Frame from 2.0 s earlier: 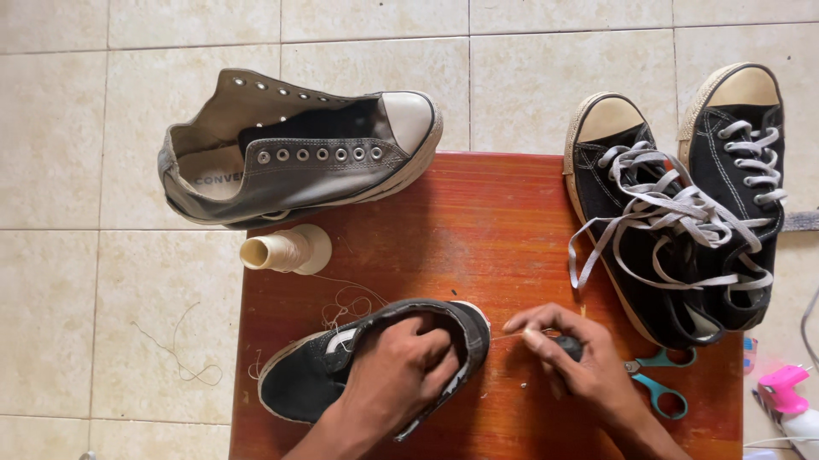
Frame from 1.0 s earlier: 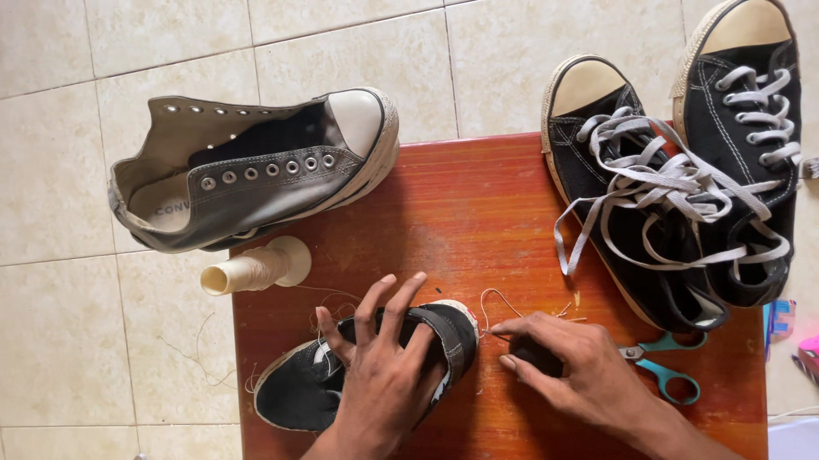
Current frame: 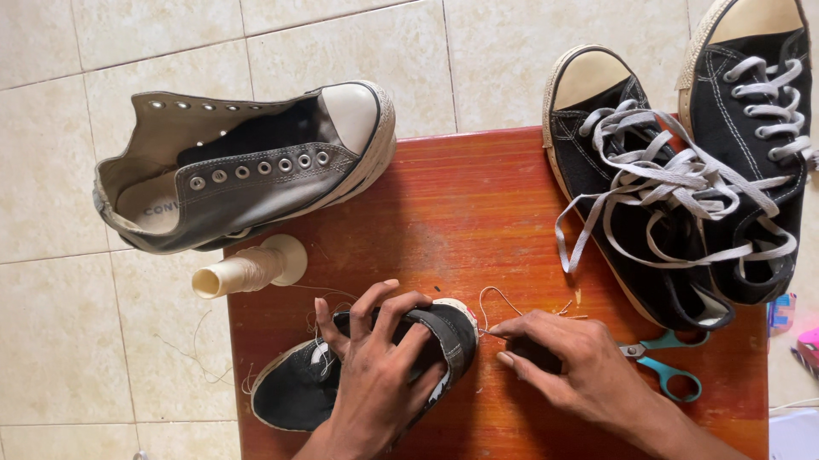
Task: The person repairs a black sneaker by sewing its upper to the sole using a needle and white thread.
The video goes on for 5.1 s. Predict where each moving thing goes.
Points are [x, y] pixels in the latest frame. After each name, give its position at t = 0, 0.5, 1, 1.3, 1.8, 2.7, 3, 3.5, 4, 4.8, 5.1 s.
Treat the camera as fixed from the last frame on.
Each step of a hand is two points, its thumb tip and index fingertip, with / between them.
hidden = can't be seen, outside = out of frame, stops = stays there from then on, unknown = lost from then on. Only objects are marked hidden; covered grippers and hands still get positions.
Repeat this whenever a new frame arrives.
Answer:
black sneaker with white side stripe: [361, 365] [361, 361] [363, 360] [361, 361] [361, 361] [366, 367] [362, 367] [354, 352] [352, 348] [343, 349] [351, 342]
black-handled sewing awl: [531, 351] [534, 337] [537, 330] [540, 328] [538, 330] [533, 343] [525, 340] [512, 340] [511, 346] [502, 325] [544, 305]
white sewing thread: [491, 293] [493, 294] [493, 293] [493, 292] [494, 293] [495, 293] [491, 294] [478, 295] [479, 300] [478, 284] [513, 268]
left hand: [441, 349]/[432, 342] [428, 349]/[425, 318] [424, 344]/[431, 317] [426, 347]/[425, 319] [427, 347]/[429, 318] [446, 344]/[439, 343] [450, 341]/[439, 344] [452, 337]/[436, 336] [448, 326]/[432, 346] [456, 331]/[435, 332] [435, 327]/[439, 318]
right hand: [498, 361]/[493, 338] [499, 349]/[495, 337] [502, 345]/[495, 336] [505, 341]/[497, 336] [502, 344]/[496, 337] [506, 348]/[512, 345] [508, 343]/[511, 342] [487, 339]/[487, 339] [482, 340]/[488, 345] [475, 335]/[486, 327] [507, 321]/[517, 315]

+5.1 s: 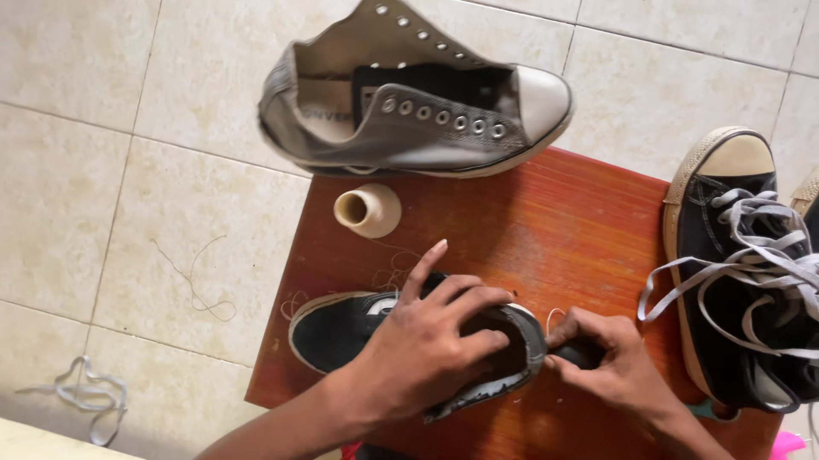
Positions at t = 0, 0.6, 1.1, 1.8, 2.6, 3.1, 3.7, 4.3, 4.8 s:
black sneaker with white side stripe: [416, 342] [413, 348] [386, 391] [390, 359] [404, 378] [415, 373] [431, 383] [418, 381] [410, 379]
black-handled sewing awl: [578, 353] [598, 348] [545, 380] [541, 384] [569, 378] [565, 375] [559, 368] [557, 373] [565, 383]
white sewing thread: [554, 313] [563, 305] [517, 337] [517, 338] hidden hidden hidden hidden hidden
left hand: [497, 345]/[500, 338] [498, 353]/[520, 332] [478, 440]/[484, 433] [465, 364]/[451, 367] [488, 381]/[475, 381] [481, 376]/[485, 378] [477, 384]/[491, 380] [487, 377]/[491, 381] [496, 377]/[492, 376]
right hand: [541, 360]/[550, 357] [557, 352]/[570, 352] [521, 380]/[524, 373] [524, 379]/[518, 375] [533, 378]/[539, 382] [531, 370]/[545, 374] [521, 374]/[549, 378] [524, 372]/[541, 376] [530, 381]/[537, 374]

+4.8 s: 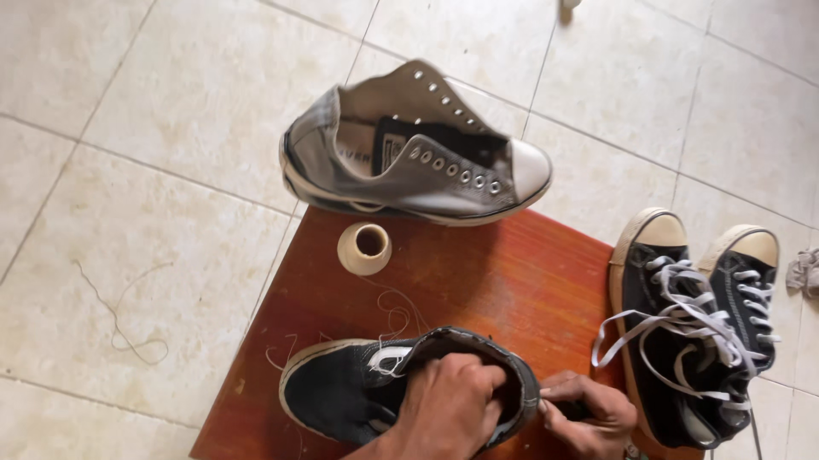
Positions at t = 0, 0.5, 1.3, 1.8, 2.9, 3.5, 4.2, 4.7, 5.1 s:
black-handled sewing awl: [571, 409] [565, 406] [555, 424] [533, 419] [588, 457] [586, 418] [597, 415] [615, 412] [622, 411]
white sewing thread: hidden hidden [528, 367] [523, 365] [549, 391] [536, 379] [543, 379] [546, 382] [550, 388]
left hand: [502, 396]/[497, 394] [496, 405]/[496, 394] [475, 410]/[476, 391] [481, 405]/[477, 390] [490, 397]/[463, 405] [493, 393]/[464, 399] [497, 394]/[474, 402] [487, 389]/[459, 399] [482, 385]/[454, 394]
right hand: [535, 403]/[542, 397] [528, 398]/[536, 400] [530, 407]/[532, 399] [515, 404]/[537, 402] outside/[571, 454] [554, 409]/[555, 422] [571, 411]/[575, 420] [601, 411]/[582, 417] [604, 426]/[585, 419]

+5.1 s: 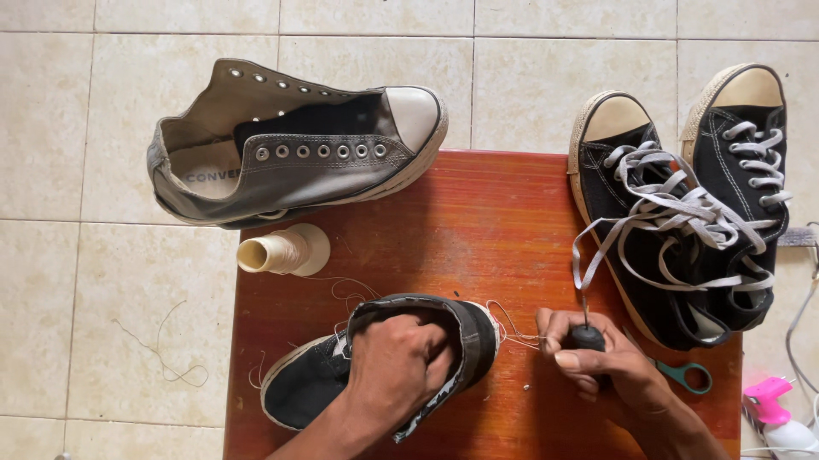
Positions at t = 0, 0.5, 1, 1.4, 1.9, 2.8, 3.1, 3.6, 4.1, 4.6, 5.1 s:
black-handled sewing awl: [585, 339] [562, 328] [535, 356] [530, 361] [539, 349] [534, 345] [532, 357] [525, 362] [555, 371] [586, 376] [562, 346]
white sewing thread: [512, 332] [511, 327] [501, 312] [501, 309] [499, 305] [497, 308] [498, 309] [500, 314] [510, 347] [505, 346] [509, 351]
left hand: [450, 345]/[421, 360] [450, 328]/[406, 345] [449, 327]/[405, 340] [446, 328]/[406, 344] [454, 335]/[417, 353] [454, 325]/[409, 341] [448, 334]/[402, 342] [447, 338]/[400, 348] [450, 340]/[406, 359] [451, 341]/[410, 363] [451, 371]/[380, 372]
right hand: [564, 359]/[552, 355] [534, 328]/[544, 327] [515, 344]/[512, 327] [510, 344]/[506, 326] [515, 341]/[512, 333] [507, 339]/[506, 320] [514, 341]/[508, 324] [489, 346]/[502, 339] [537, 377]/[541, 374] [564, 353]/[559, 352] [528, 335]/[528, 338]

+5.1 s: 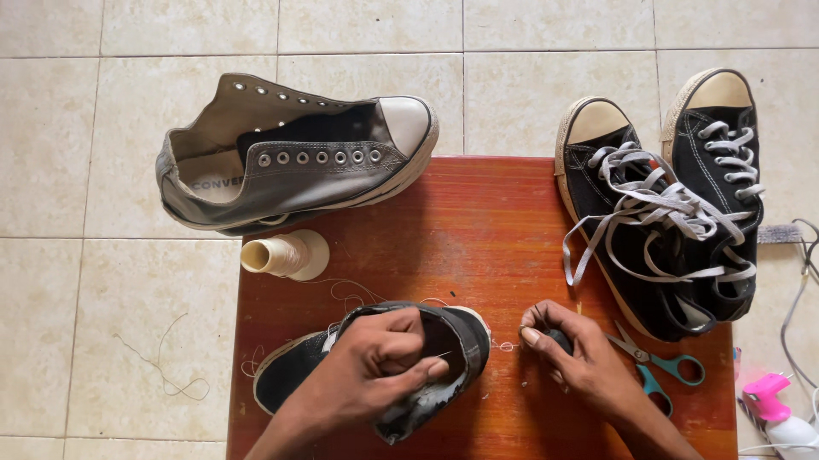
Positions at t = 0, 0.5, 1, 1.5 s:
left hand: [447, 363]/[378, 366] [432, 350]/[405, 354] [430, 350]/[394, 371] [423, 352]/[393, 373]

